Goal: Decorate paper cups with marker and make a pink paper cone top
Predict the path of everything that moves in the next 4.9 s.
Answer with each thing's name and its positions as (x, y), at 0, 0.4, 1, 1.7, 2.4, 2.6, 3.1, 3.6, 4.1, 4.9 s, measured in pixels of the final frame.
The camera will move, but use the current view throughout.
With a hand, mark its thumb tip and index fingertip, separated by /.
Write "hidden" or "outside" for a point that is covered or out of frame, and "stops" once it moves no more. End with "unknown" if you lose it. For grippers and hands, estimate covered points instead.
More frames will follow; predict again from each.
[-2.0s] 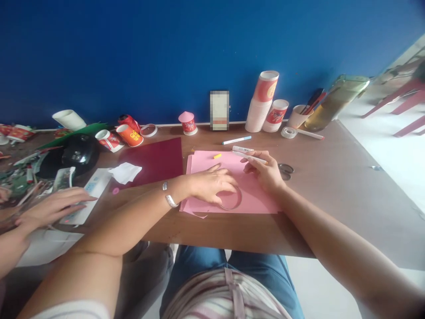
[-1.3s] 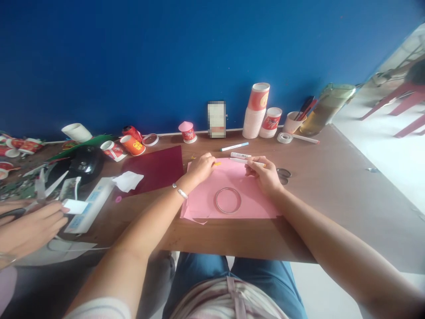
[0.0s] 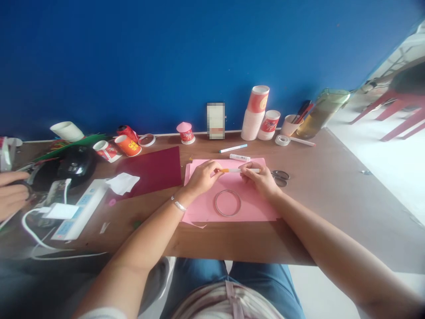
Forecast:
white marker pen: (238, 171) (235, 173) (245, 162) (256, 151) stops
yellow marker cap: (224, 171) (220, 170) (232, 160) (242, 150) stops
paper cup rim ring: (226, 203) (226, 203) (226, 203) (212, 187) (172, 186) (173, 183) (172, 188) (165, 195) stops
black-handled scissors: (278, 177) (278, 177) (278, 177) (266, 173) (276, 170) (279, 169) (266, 170) (263, 171) stops
white tissue: (123, 183) (123, 183) (123, 183) (123, 183) (123, 183) (123, 183) (123, 183) (123, 183) (123, 183) (107, 176)
left hand: (224, 172)/(221, 173) (225, 171)/(222, 169) (217, 168)/(218, 165) (211, 201)/(213, 174) (176, 193)/(169, 176) (178, 191)/(170, 175) (175, 196)/(169, 178) (168, 202)/(165, 187) (170, 186)/(165, 177) (135, 177)/(133, 169)

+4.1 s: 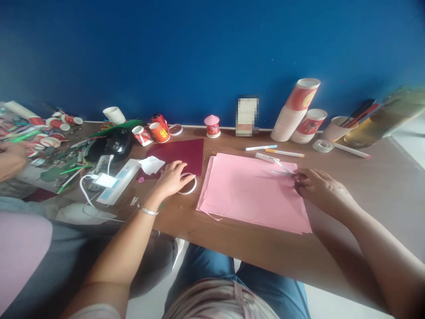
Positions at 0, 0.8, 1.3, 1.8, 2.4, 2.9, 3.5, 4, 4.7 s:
black-handled scissors: (292, 175) (293, 176) (291, 174) (297, 174) (298, 171) (297, 184) (302, 188) stops
white tissue: (151, 165) (141, 156) (176, 142) (334, 109) (393, 112) (274, 163) (273, 172) (289, 179) (286, 176)
red and orange paper cup: (159, 132) (159, 132) (159, 132) (159, 132) (159, 132) (159, 132) (159, 132) (159, 132) (176, 122)
left hand: (192, 175)/(188, 166) (162, 161)/(161, 154) (171, 144)/(169, 143) (291, 123)/(290, 119) (349, 115)/(361, 115) (254, 157)/(262, 149) (264, 160)/(261, 159) (203, 138)/(197, 131) (179, 121)/(169, 117)
right hand: (299, 185)/(295, 174) (299, 183)/(293, 173) (299, 183)/(292, 172) (300, 182)/(291, 171) (299, 180)/(291, 169) (301, 185)/(291, 175) (305, 178)/(293, 168) (297, 180)/(294, 184) (295, 179)/(288, 181)

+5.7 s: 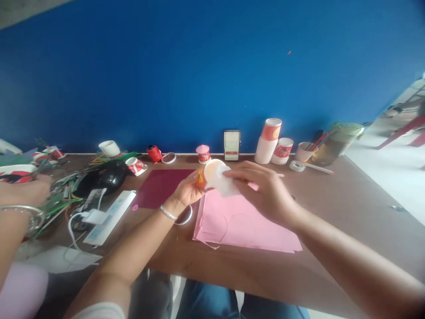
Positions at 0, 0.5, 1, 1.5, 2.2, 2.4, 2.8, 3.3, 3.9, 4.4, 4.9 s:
black-handled scissors: (285, 208) (285, 208) (285, 208) (285, 208) (285, 206) (289, 205) (271, 195) (264, 200) (274, 195) stops
white tissue: (222, 180) (203, 180) (185, 149) stops
red and orange paper cup: (208, 175) (203, 181) (185, 153) stops
left hand: (202, 173)/(212, 166) (208, 197)/(212, 177) (192, 161)/(187, 156) (186, 161)/(183, 157) (226, 204)/(228, 199) (224, 200)/(226, 199) (197, 206)/(200, 195) (161, 191)/(162, 176) (216, 185)/(221, 179) (218, 194)/(223, 190) (226, 241)/(223, 229)
right hand: (240, 179)/(225, 178) (237, 188)/(223, 180) (264, 212)/(257, 214) (278, 210)/(269, 211) (296, 208)/(290, 208) (299, 208)/(293, 207) (275, 201)/(269, 193) (270, 204)/(263, 197) (277, 202)/(271, 194) (279, 201)/(274, 192) (279, 201)/(274, 191)

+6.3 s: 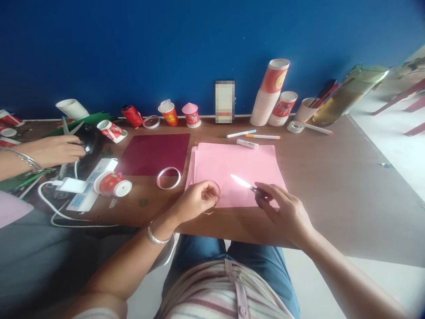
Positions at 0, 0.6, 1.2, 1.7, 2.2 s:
black-handled scissors: (255, 190) (255, 193) (269, 190) (299, 212) (247, 179)
left hand: (219, 199)/(217, 198) (220, 194)/(216, 200) (244, 183)/(233, 189) unknown
right hand: (261, 196)/(254, 186) (264, 200)/(256, 190) (276, 203)/(268, 188) (299, 240)/(287, 204) (246, 183)/(239, 180)

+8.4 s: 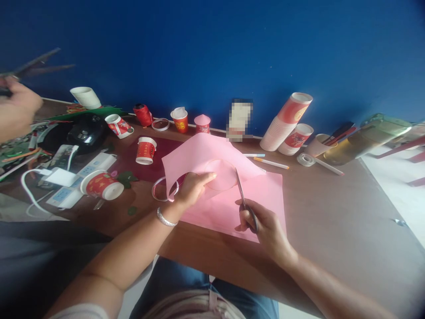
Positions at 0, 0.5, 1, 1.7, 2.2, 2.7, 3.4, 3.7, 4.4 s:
left hand: (216, 174)/(203, 187) (213, 174)/(211, 184) (214, 172)/(206, 182) (218, 170)/(217, 168) stops

